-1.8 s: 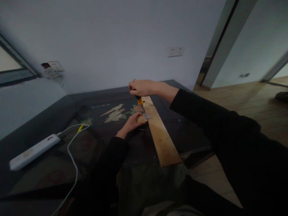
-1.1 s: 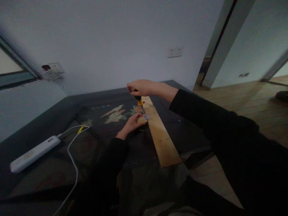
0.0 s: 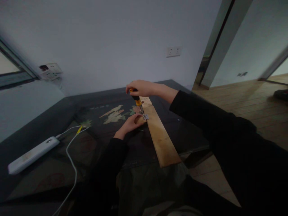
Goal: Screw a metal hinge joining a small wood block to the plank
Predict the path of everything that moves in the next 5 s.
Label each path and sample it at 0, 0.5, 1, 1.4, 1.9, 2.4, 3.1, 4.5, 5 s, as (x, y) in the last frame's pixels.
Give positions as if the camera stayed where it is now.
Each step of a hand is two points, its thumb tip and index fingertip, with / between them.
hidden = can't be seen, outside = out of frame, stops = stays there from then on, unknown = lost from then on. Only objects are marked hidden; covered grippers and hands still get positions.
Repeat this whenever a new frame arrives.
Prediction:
yellow and black screwdriver: (138, 103) (139, 103) (138, 103) (138, 104) (138, 103) (138, 102) (138, 101) (165, 102) (164, 102)
left hand: (143, 123)/(143, 117) (143, 123)/(143, 116) (143, 123)/(144, 116) (143, 123)/(143, 117) (143, 123)/(144, 116) (143, 123)/(144, 116) (143, 123)/(143, 116) (145, 131)/(145, 130) (144, 131)/(143, 129)
right hand: (131, 94)/(127, 94) (130, 95)/(126, 94) (129, 95)/(125, 95) (129, 97)/(126, 95) (126, 96)/(129, 91) (126, 97)/(129, 91) (128, 92)/(130, 89) (168, 104)/(169, 102) (167, 105)/(168, 103)

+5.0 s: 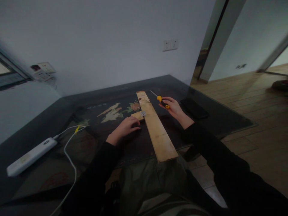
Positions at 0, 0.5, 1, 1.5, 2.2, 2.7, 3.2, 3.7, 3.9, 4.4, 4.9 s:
yellow and black screwdriver: (159, 98) (159, 99) (159, 99) (160, 100) (160, 99) (160, 98) (160, 96) (160, 90) (163, 93) (157, 102) (156, 102)
small metal screw: hidden (135, 115) (132, 117) (136, 113) (141, 113) stops
left hand: (140, 128)/(139, 126) (135, 116)/(135, 117) (133, 115)/(131, 117) (136, 113)/(135, 112) (141, 114)/(141, 114) stops
right hand: (162, 101)/(164, 99) (162, 101)/(164, 100) (162, 102)/(163, 100) (162, 101)/(164, 100) (160, 103)/(163, 100) (160, 104)/(163, 100) (160, 104)/(163, 96) (165, 90)/(170, 87) (175, 85)/(176, 86) (165, 92)/(167, 92) (163, 93)/(166, 93)

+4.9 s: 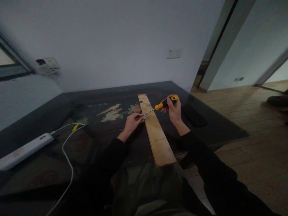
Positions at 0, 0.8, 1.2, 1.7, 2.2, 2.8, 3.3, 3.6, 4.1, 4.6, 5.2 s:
yellow and black screwdriver: (159, 106) (147, 102) (136, 102) (134, 102) (132, 105) (133, 104) (134, 104) stops
left hand: (142, 118)/(142, 118) (142, 118)/(142, 118) (141, 119)/(141, 119) (141, 118)/(141, 119) (141, 119)/(141, 119) (142, 125)/(141, 115) stops
right hand: (167, 98)/(169, 98) (146, 92)/(149, 90) (130, 96)/(127, 91) (121, 96)/(126, 92) (123, 99)/(118, 94) (123, 98)/(120, 94) (124, 96)/(124, 91) (124, 95)/(127, 89) (122, 96)/(127, 94) (127, 97)/(127, 92) (124, 96)/(126, 92)

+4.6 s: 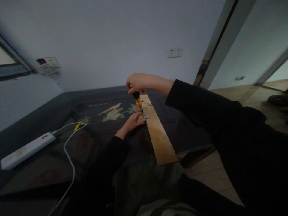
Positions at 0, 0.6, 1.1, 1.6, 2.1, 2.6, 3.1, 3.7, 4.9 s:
right hand: (129, 96)/(129, 91) (126, 95)/(128, 91) (131, 96)/(132, 92) (131, 91)/(131, 86) (128, 98)/(128, 95) (127, 91)/(128, 88) (129, 99)/(127, 95) (125, 97)/(123, 96) (120, 99)/(123, 97)

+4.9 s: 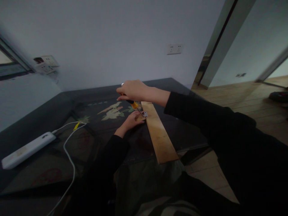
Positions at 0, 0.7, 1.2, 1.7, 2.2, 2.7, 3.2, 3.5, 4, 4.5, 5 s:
yellow and black screwdriver: (135, 106) (136, 104) (137, 103) (138, 102) (138, 102) (138, 102) (138, 102) (138, 103) (138, 98) (157, 95) (165, 107)
left hand: (144, 122)/(144, 113) (142, 122)/(142, 112) (141, 122)/(141, 117) (140, 121)/(142, 117) (141, 121)/(142, 118) (141, 121)/(143, 117) (141, 121)/(143, 117) (141, 121)/(143, 117) (141, 121)/(142, 118) (139, 119)/(139, 114) (152, 133)/(153, 126)
right hand: (118, 99)/(121, 96) (123, 94)/(122, 95) (124, 92)/(124, 94) (125, 90)/(128, 92) (124, 91)/(128, 92) (127, 92)/(128, 91) (127, 92)/(129, 91) (129, 96)/(129, 92) (131, 89)/(132, 85) (167, 90)/(169, 93) (168, 116)/(167, 110)

